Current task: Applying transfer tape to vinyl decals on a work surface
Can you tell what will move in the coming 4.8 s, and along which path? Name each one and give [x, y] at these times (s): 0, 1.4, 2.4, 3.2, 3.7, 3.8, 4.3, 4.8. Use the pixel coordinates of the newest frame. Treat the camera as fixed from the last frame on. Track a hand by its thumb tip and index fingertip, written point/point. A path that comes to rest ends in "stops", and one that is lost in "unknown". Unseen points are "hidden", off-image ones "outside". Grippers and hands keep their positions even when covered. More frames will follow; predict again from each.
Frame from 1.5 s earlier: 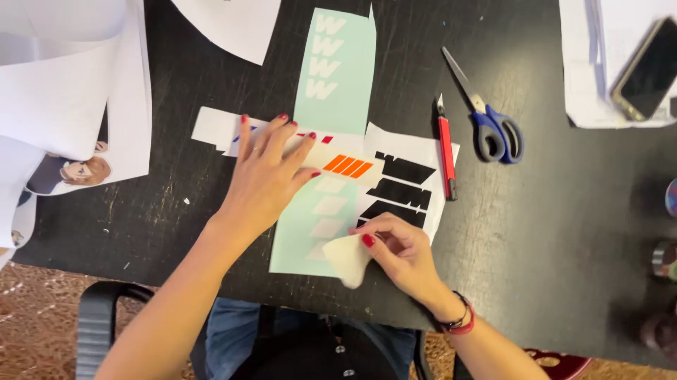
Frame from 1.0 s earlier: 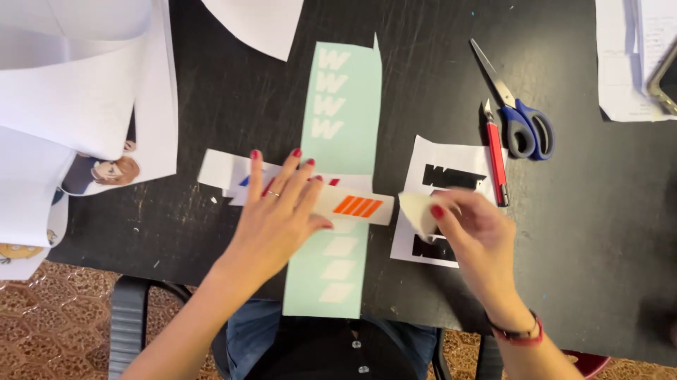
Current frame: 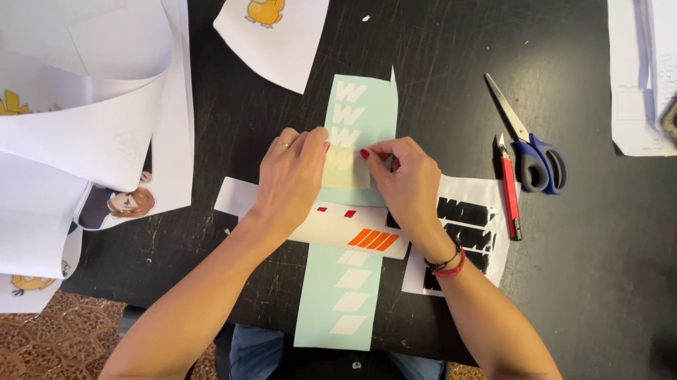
left hand: [325, 143]/[324, 141] [337, 180]/[336, 152] [351, 176]/[352, 152] [330, 179]/[333, 153] [340, 185]/[340, 158] [337, 188]/[342, 161] [331, 190]/[336, 183] [325, 196]/[337, 192]
right hand: [368, 152]/[374, 156] [371, 154]/[376, 161] [371, 155]/[375, 159] [370, 155]/[375, 160] [371, 156]/[373, 160] [367, 159]/[370, 161] [357, 169]/[363, 170] [357, 169]/[362, 166]

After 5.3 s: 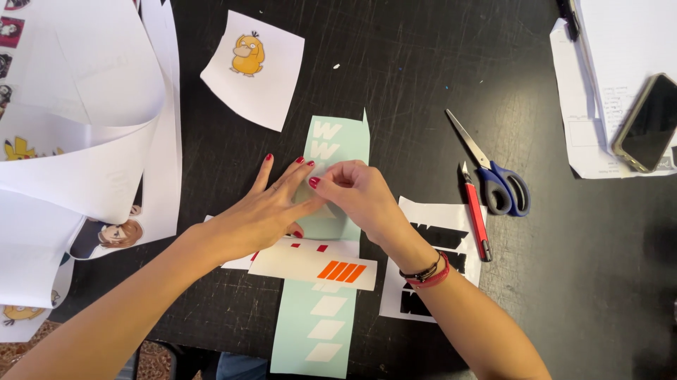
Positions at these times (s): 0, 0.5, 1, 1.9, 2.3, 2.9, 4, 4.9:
piece of translucent transfer tape: [313, 190] [313, 195] [314, 196] [412, 182] [498, 303] [400, 304] [391, 288] [389, 287]
long mint-green sheet with white decals: [325, 241] [325, 241] [325, 241] [320, 210] [302, 201] [293, 184] stops
stack of white strips with orange, red and blue decals: [304, 261] [304, 261] [304, 261] [300, 244] [279, 232] [270, 218] stops
white vinyl letter W: hidden hidden hidden [414, 176] [497, 296] [398, 295] [388, 281] [387, 279]
left hand: [306, 230]/[330, 203] [293, 221]/[337, 219] [291, 222]/[334, 220] [260, 199]/[322, 179] [332, 323]/[355, 281] [368, 306]/[375, 291] [372, 267]/[358, 283] [370, 269]/[357, 283]
right hand: [313, 184]/[320, 191] [319, 175]/[321, 182] [316, 174]/[321, 181] [445, 198]/[455, 173] [510, 318]/[533, 300] [424, 306]/[431, 294] [413, 277]/[420, 296] [412, 273]/[418, 291]

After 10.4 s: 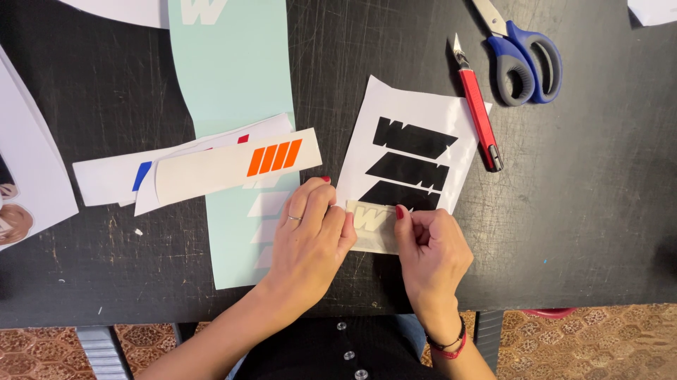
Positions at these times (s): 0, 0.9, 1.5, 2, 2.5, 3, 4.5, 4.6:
piece of translucent transfer tape: [374, 227] [375, 227] [374, 227] [373, 227] [374, 226] [388, 230] [371, 236] [366, 239]
left hand: [344, 209]/[334, 226] [346, 210]/[335, 227] [346, 211]/[333, 224] [346, 212]/[333, 224] [345, 211]/[329, 223] [420, 279]/[396, 204] [347, 247]/[361, 237] [341, 254]/[354, 242]
right hand: [401, 210]/[411, 229] [403, 210]/[412, 228] [400, 205]/[410, 228] [400, 205]/[410, 228] [401, 206]/[410, 230] [406, 221]/[409, 219] [408, 222]/[414, 210] [410, 222]/[415, 211]

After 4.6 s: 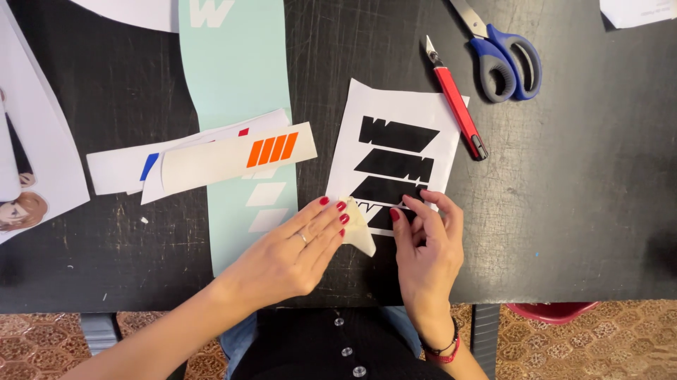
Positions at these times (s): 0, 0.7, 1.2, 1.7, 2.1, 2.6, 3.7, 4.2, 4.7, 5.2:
piece of translucent transfer tape: [357, 226] [288, 246] [195, 227] [198, 10] outside [208, 21] [224, 28] [233, 33] [225, 31] [219, 29]
left hand: [333, 239]/[345, 229] [240, 263]/[252, 255] [166, 234]/[141, 223] [155, 3]/[141, 22] outside/[142, 16] [174, 25]/[164, 50] [241, 44]/[234, 12] [227, 41]/[229, 5] [253, 83]/[224, 6] [234, 85]/[209, 41]
right hand: [400, 212]/[404, 201] [423, 190]/[406, 168] [459, 358]/[426, 329] outside outside [232, 5]/[254, 19] [248, 14]/[254, 10] [255, 12]/[255, 18] stops

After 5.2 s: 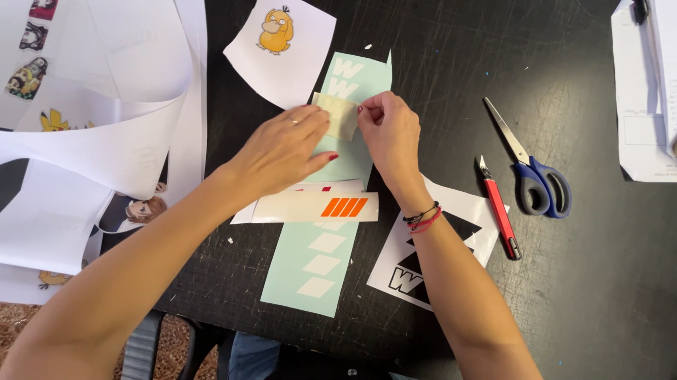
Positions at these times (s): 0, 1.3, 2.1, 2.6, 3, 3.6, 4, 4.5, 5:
piece of translucent transfer tape: [336, 116] [334, 117] [332, 112] [340, 94] [448, 216] [493, 227] [482, 225] [476, 222] [464, 217]
white vinyl letter W: [336, 111] [336, 111] hidden hidden [435, 207] [491, 213] [475, 213] [474, 212] [463, 208]
left hand: [335, 155]/[327, 122] [322, 150]/[313, 117] [350, 175]/[333, 136] [305, 117]/[282, 81] [410, 185]/[411, 171] [451, 231]/[443, 241] [454, 211]/[435, 227] [451, 212]/[440, 216] [440, 211]/[431, 215]
right hand: [364, 112]/[364, 114] [365, 113]/[365, 114] [356, 107]/[356, 108] [371, 102]/[376, 103] [499, 218]/[499, 217] [546, 225]/[548, 226] [525, 227]/[525, 227] [519, 217]/[521, 218] [495, 215]/[496, 222]

